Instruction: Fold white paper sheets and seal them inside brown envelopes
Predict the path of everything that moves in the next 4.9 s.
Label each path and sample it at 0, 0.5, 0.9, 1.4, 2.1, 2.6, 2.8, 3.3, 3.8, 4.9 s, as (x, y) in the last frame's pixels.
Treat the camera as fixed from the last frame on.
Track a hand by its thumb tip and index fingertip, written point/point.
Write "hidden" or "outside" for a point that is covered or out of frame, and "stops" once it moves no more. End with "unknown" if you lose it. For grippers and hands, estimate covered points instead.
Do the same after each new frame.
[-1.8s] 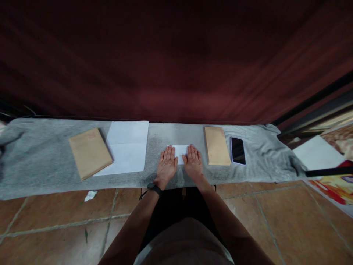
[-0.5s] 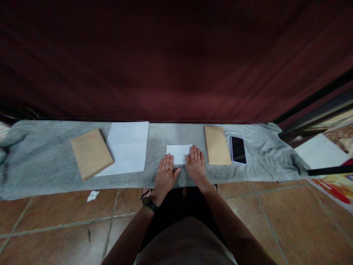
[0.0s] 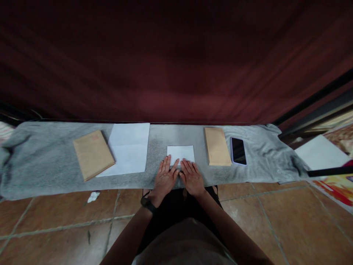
folded white paper: (181, 155) (181, 155) (181, 155) (181, 155) (181, 156) (178, 149) (176, 153) (177, 159) stops
left hand: (177, 171)/(178, 160) (175, 170)/(170, 158) (183, 162)/(181, 152) (177, 161)/(178, 151) (176, 161)/(172, 151) (179, 156)/(179, 149) (171, 154)/(176, 152) (175, 169)/(179, 173) (180, 169)/(179, 159) (176, 162)/(173, 152)
right hand: (180, 174)/(180, 163) (187, 174)/(190, 162) (187, 174)/(190, 163) (180, 160)/(180, 151) (192, 156)/(192, 153) (185, 155)/(180, 152) (189, 157)/(191, 151) (191, 162)/(191, 154) (189, 161)/(190, 153) (185, 161)/(187, 151)

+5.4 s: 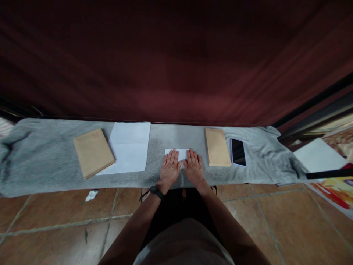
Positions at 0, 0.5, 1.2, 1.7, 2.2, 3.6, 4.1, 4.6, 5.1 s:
left hand: (180, 163)/(178, 153) (174, 168)/(173, 156) (177, 177)/(179, 164) (178, 178)/(174, 164) (173, 178)/(168, 164) (183, 170)/(181, 158) (178, 166)/(176, 155) (179, 164)/(177, 154) (182, 161)/(179, 151)
right hand: (185, 162)/(187, 152) (185, 161)/(188, 151) (178, 176)/(179, 164) (185, 178)/(187, 165) (188, 178)/(191, 166) (188, 179)/(188, 168) (183, 169)/(183, 159) (186, 162)/(187, 152) (186, 162)/(187, 152)

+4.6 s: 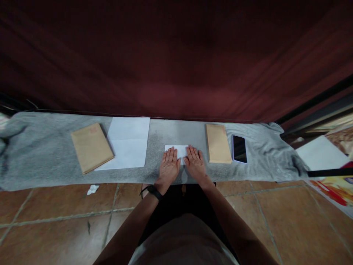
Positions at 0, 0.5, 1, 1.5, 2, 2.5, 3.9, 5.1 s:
left hand: (179, 161)/(177, 150) (182, 157)/(179, 147) (176, 158)/(172, 148) (174, 159)/(170, 148) (172, 160)/(168, 149) (171, 160)/(168, 149) (178, 171)/(174, 160) (180, 159)/(180, 148)
right hand: (186, 159)/(187, 148) (186, 158)/(187, 148) (186, 158)/(188, 147) (187, 159)/(190, 148) (190, 161)/(191, 150) (184, 170)/(186, 158) (192, 175)/(191, 164) (183, 157)/(184, 148)

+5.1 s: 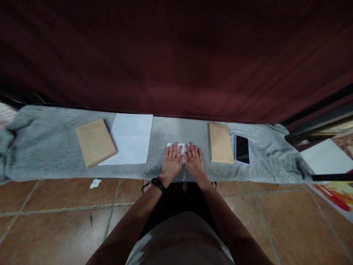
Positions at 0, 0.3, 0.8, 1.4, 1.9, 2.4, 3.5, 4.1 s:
left hand: (182, 157)/(182, 147) (183, 159)/(185, 148) (179, 155)/(179, 145) (173, 155)/(170, 145) (168, 158)/(166, 147) (181, 164)/(180, 152) (189, 177)/(192, 165) (170, 162)/(168, 151)
right hand: (186, 155)/(186, 146) (186, 155)/(186, 145) (185, 155)/(187, 146) (187, 156)/(190, 146) (192, 158)/(193, 148) (194, 159)/(194, 149) (192, 155)/(192, 146) (190, 173)/(189, 162)

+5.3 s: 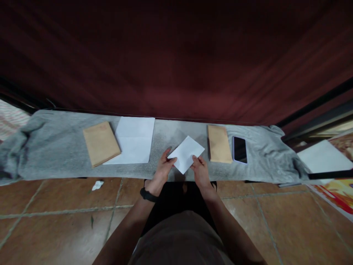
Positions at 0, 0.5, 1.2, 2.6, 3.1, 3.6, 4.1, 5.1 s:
brown envelope: (101, 144) (101, 144) (99, 142) (142, 153) (148, 156) (148, 156) (148, 156) (150, 158)
left hand: (177, 158)/(171, 150) (152, 152)/(151, 145) (107, 161)/(109, 160) (166, 163)/(165, 161) (153, 174)/(157, 160) (112, 155)/(94, 158) unknown
right hand: (194, 156)/(191, 154) (198, 162)/(197, 161) (199, 161)/(198, 161) stops

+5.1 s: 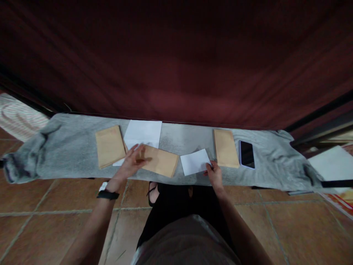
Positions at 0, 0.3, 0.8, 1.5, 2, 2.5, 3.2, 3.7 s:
brown envelope: (157, 160) (153, 159) (152, 159) (159, 162) (168, 172) (176, 189) (183, 178) (182, 173)
left hand: (146, 160)/(143, 147) (165, 180)/(172, 157) (165, 177)/(174, 153) (166, 179)/(172, 153) (174, 192)/(178, 160) (184, 210)/(189, 177) (183, 194)/(192, 170) (182, 187)/(191, 165)
right hand: (207, 164)/(206, 163) (208, 165)/(207, 162) (180, 169)/(178, 167) (183, 167)/(181, 166) (189, 176)/(185, 177) (194, 190)/(192, 189) unknown

